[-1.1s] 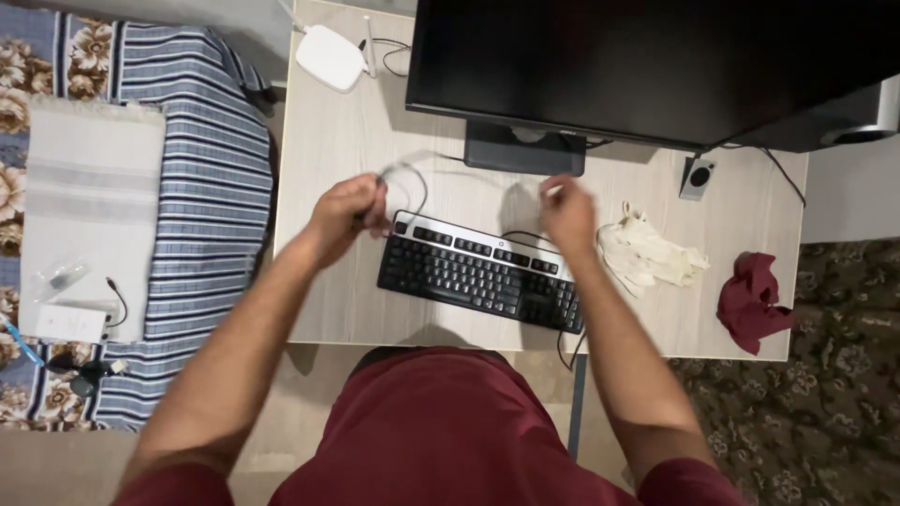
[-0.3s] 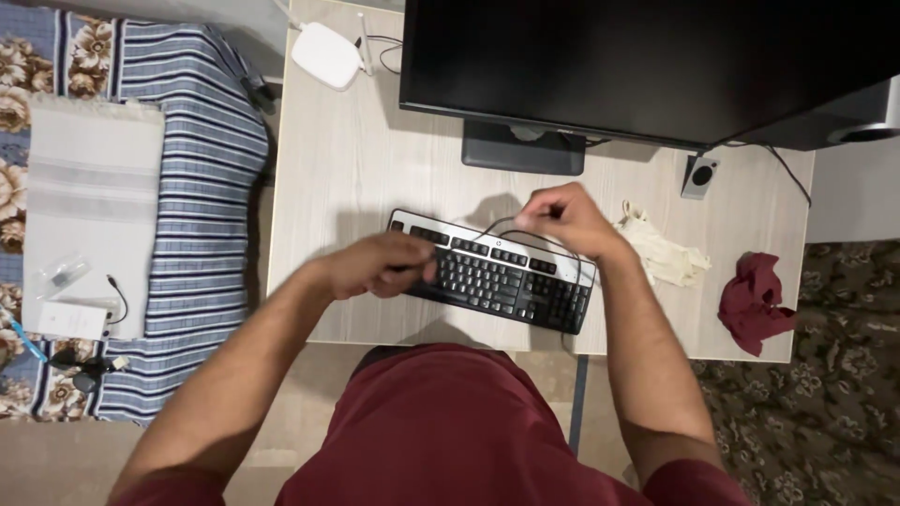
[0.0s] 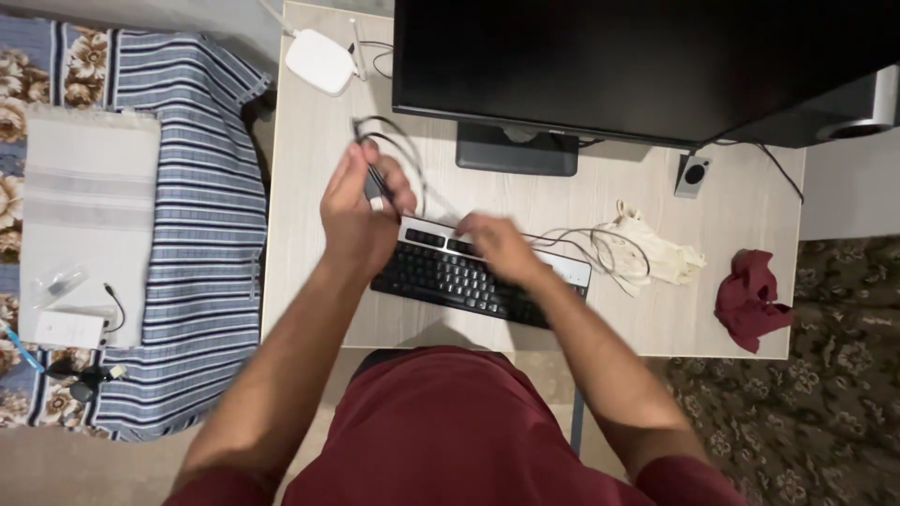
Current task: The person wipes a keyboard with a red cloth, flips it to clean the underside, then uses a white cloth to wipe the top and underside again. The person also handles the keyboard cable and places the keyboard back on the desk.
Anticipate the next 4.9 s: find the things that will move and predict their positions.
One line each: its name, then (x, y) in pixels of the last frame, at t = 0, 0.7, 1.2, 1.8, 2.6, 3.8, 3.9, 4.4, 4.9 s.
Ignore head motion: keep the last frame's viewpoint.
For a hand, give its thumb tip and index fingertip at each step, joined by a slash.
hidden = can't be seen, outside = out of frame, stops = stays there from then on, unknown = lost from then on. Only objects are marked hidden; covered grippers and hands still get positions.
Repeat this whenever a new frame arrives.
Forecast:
black keyboard cable: (419, 176) (409, 183) (460, 224) (374, 148) (453, 197) (486, 221) stops
left hand: (359, 148)/(378, 161) (348, 166)/(376, 176) (432, 226)/(441, 249) (399, 135)/(405, 137) (441, 144)/(437, 160) (441, 150)/(436, 151) (441, 153)/(436, 152) (413, 116)/(412, 123) (422, 124)/(416, 117)
right hand: (465, 234)/(453, 229) (467, 243)/(454, 241) (482, 207)/(473, 208) (423, 227)/(420, 223) (452, 157)/(452, 155) (475, 155)/(483, 159) (479, 155)/(487, 160) (481, 146)/(485, 148) (466, 140)/(469, 145)

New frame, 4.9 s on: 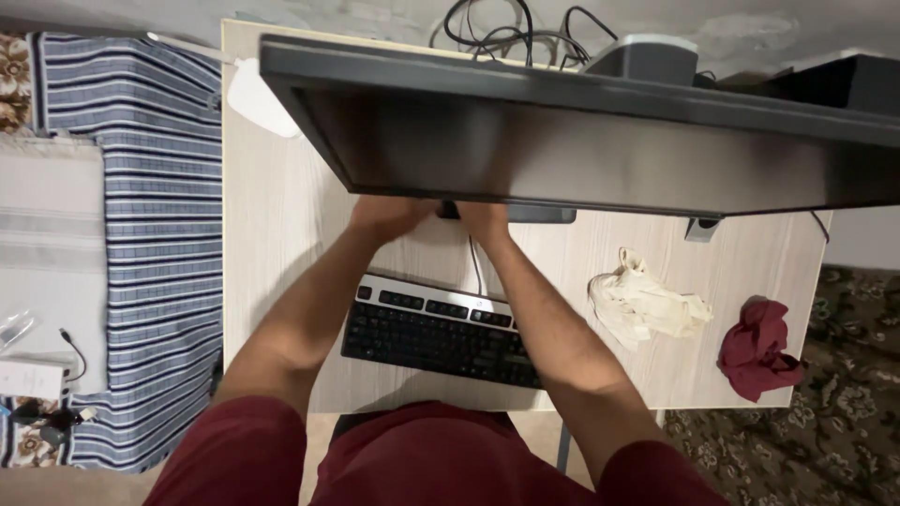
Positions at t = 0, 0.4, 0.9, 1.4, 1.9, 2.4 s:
black and silver keyboard: (450, 333) (450, 333) (450, 333) (478, 336) (474, 348) (480, 365)
black keyboard cable: (472, 253) (479, 257) (482, 259) (486, 241) stops
left hand: (398, 165)/(391, 151) (407, 177)/(405, 162) (405, 214)/(406, 208) (375, 278)/(365, 286) (366, 279)/(370, 288) (392, 303)/(408, 298)
right hand: (451, 179)/(456, 183) (445, 175)/(450, 181) (467, 216)/(463, 204) (603, 327)/(604, 333) (595, 321)/(586, 315) (597, 334)/(567, 317)

